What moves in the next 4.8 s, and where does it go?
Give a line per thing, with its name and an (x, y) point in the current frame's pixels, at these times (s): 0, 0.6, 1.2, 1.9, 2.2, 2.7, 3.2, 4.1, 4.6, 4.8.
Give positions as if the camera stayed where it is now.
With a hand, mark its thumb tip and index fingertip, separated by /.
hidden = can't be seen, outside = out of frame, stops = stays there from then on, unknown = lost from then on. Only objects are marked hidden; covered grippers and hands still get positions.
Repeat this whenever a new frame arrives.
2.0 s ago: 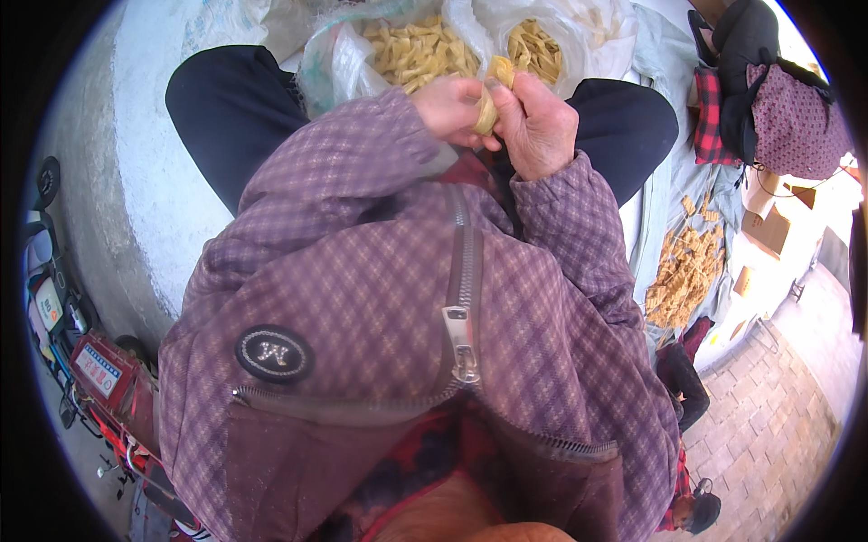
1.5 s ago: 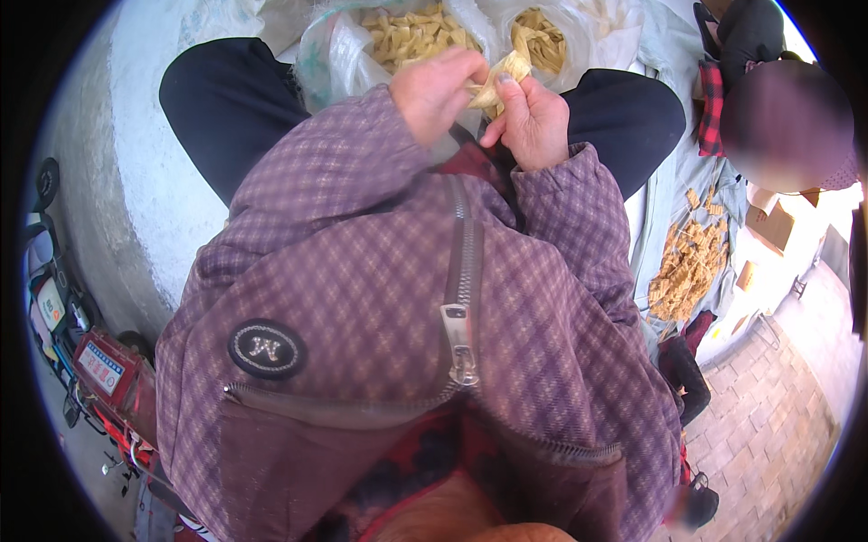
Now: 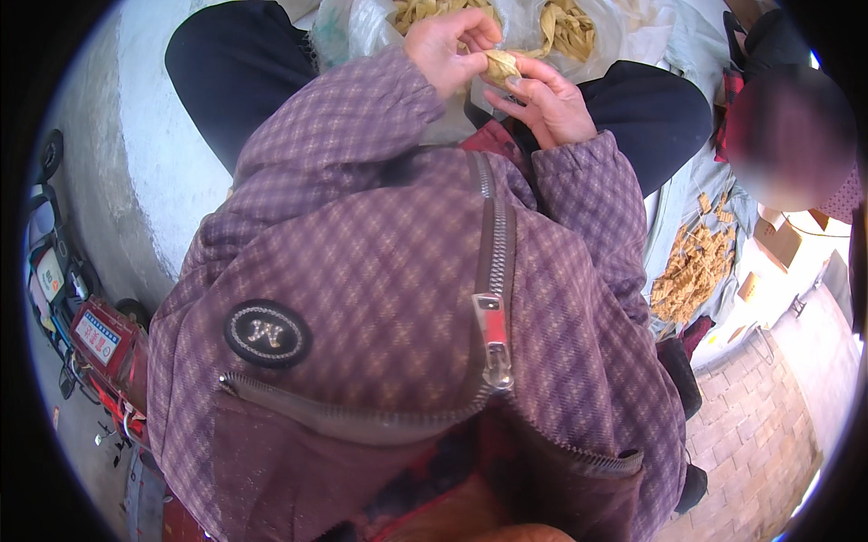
long yellow tofu skin strip: (503, 64) (503, 58) (515, 105) outside outside outside (548, 52) (512, 77) (497, 59) (500, 56)
yellow tofu skin knot: hidden hidden (468, 67) outside outside hidden hidden hidden hidden hidden
left hand: (486, 59)/(498, 41) (489, 38)/(476, 60) (515, 97)/(517, 91) outside outside (482, 9)/(489, 24) (542, 45)/(554, 61) (498, 71)/(530, 61) (490, 62)/(509, 46) (496, 57)/(511, 40)
right hand: (517, 75)/(504, 58) (512, 80)/(506, 64) (514, 116)/(505, 108) outside outside (491, 9)/outside (550, 77)/(554, 57) (523, 70)/(511, 74) (512, 68)/(507, 58) (506, 72)/(509, 53)

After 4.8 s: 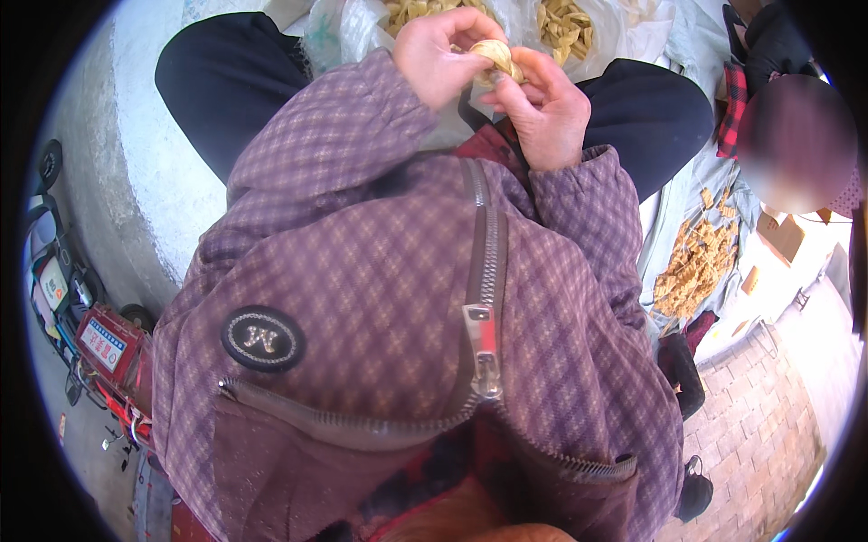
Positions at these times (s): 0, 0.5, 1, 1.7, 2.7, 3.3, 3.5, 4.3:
long yellow tofu skin strip: (494, 58) (499, 62) (506, 68) (518, 114) (514, 131) outside outside (506, 96)
yellow tofu skin knot: hidden hidden hidden (497, 95) (466, 84) outside outside hidden
left hand: (489, 59)/(504, 41) (473, 61)/(485, 44) (494, 53)/(477, 82) (463, 53)/(444, 83) (492, 100)/(488, 94) outside outside (529, 45)/(545, 65)
right hand: (500, 75)/(502, 54) (515, 73)/(499, 53) (500, 82)/(502, 58) (520, 133)/(517, 122) (527, 154)/(523, 141) outside outside (491, 141)/(506, 109)

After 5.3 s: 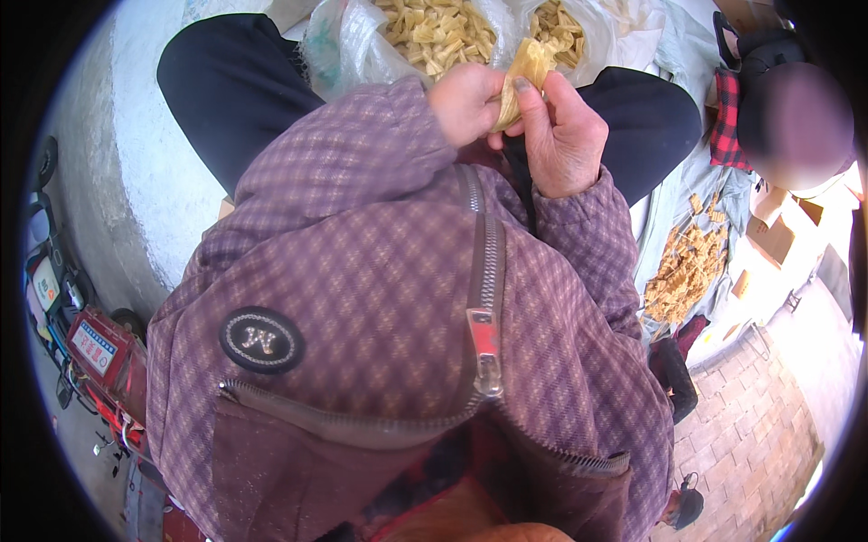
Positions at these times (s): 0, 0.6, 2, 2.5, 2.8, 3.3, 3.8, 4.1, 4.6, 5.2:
long yellow tofu skin strip: (523, 79) (500, 98) (501, 74) (518, 116) (517, 150) (512, 130) (507, 139) (497, 150) (507, 122) outside
yellow tofu skin knot: hidden hidden hidden (495, 96) (488, 119) (488, 116) (464, 111) (457, 110) (444, 80) outside
left hand: (523, 112)/(527, 121) (483, 87)/(518, 78) (491, 91)/(484, 76) (464, 51)/(442, 83) (460, 71)/(437, 102) (478, 94)/(463, 117) (494, 114)/(503, 114) (494, 126)/(492, 129) (473, 84)/(471, 81) outside
right hand: (519, 93)/(519, 86) (508, 95)/(489, 99) (505, 84)/(496, 75) (516, 135)/(513, 122) (523, 173)/(517, 164) (507, 147)/(512, 138) (498, 149)/(501, 141) (494, 161)/(496, 156) (520, 138)/(520, 126) outside

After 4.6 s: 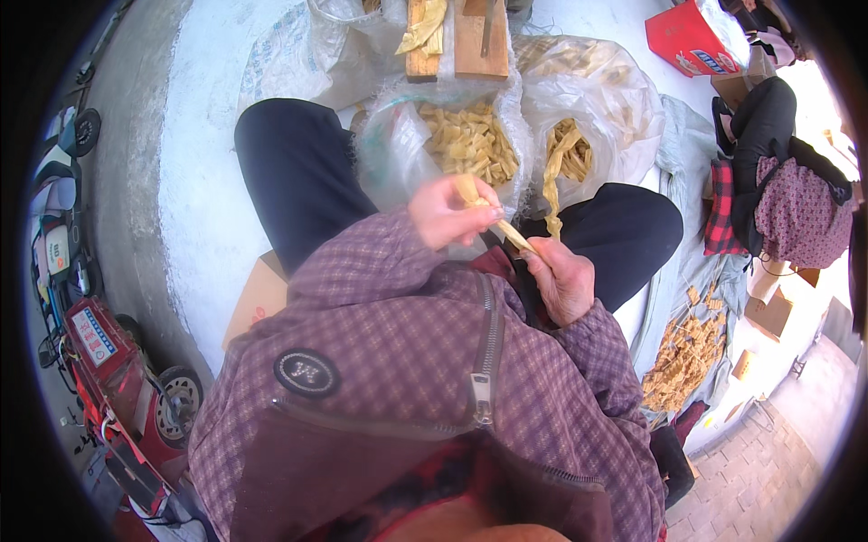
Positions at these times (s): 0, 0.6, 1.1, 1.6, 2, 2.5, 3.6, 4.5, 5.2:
long yellow tofu skin strip: (519, 240) (547, 61) (521, 187) (532, 208) (551, 209) (520, 223) (519, 204) (518, 208) (521, 236)
yellow tofu skin knot: (475, 201) (427, 21) hidden hidden hidden hidden hidden hidden hidden
left hand: (497, 209)/(495, 205) (447, 26)/(446, 23) (516, 165)/(527, 188) (532, 231)/(534, 237) (513, 221)/(527, 217) (499, 216)/(535, 206) (506, 201)/(521, 191) (502, 185)/(484, 208) (522, 238)/(529, 219)
right hand: (529, 252)/(529, 243) (552, 63)/(553, 59) (495, 216)/(496, 191) (539, 213)/(533, 197) (543, 221)/(546, 206) (526, 217)/(507, 218) (523, 211)/(521, 196) (512, 221)/(517, 206) (519, 249)/(517, 232)

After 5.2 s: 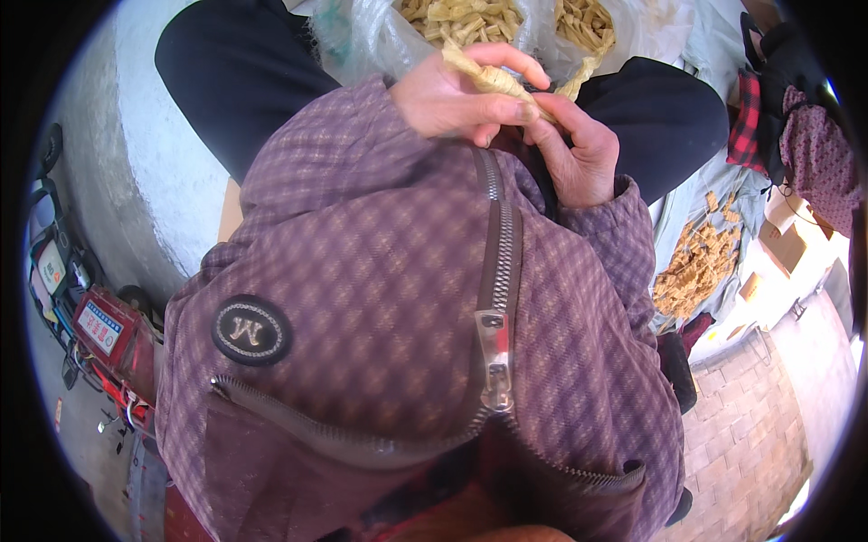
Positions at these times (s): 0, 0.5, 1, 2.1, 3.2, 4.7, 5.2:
long yellow tofu skin strip: (533, 104) (544, 133) hidden (510, 67) (558, 58) (516, 64) (512, 53)
left hand: (536, 103)/(543, 84) (522, 108)/(521, 105) unknown
right hand: (529, 122)/(526, 101) (541, 157)/(539, 142) unknown

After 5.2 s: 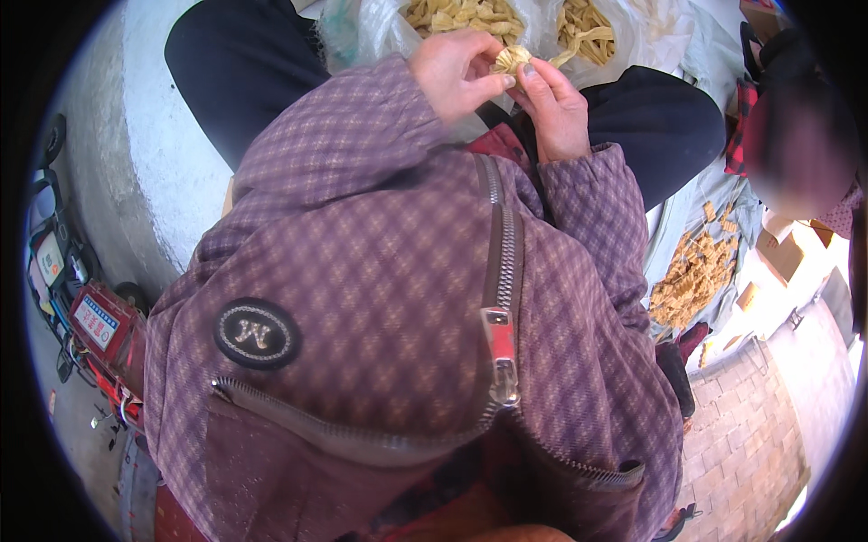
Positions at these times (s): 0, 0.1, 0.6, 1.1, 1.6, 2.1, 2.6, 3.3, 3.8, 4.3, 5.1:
long yellow tofu skin strip: (514, 61) (512, 62) (535, 106) (543, 109) (536, 165) (542, 169) (576, 194) outside (532, 59) (537, 59) (557, 75)
yellow tofu skin knot: hidden hidden (517, 86) (494, 85) (494, 117) (498, 117) (397, 92) outside hidden hidden hidden
left hand: (498, 72)/(499, 59) (504, 78)/(497, 68) (489, 50)/(458, 85) (535, 129)/(538, 111) (527, 145)/(522, 141) (528, 158)/(521, 148) (487, 106)/(493, 81) outside (526, 39)/(544, 64) (538, 92)/(543, 89) (475, 63)/(517, 57)
right hand: (528, 68)/(514, 59) (525, 69)/(510, 63) (534, 127)/(532, 112) (520, 130)/(511, 129) (535, 178)/(529, 177) (541, 188)/(529, 192) (611, 210)/(590, 185) outside (495, 92)/(493, 63) (543, 67)/(535, 63) (516, 71)/(492, 69)

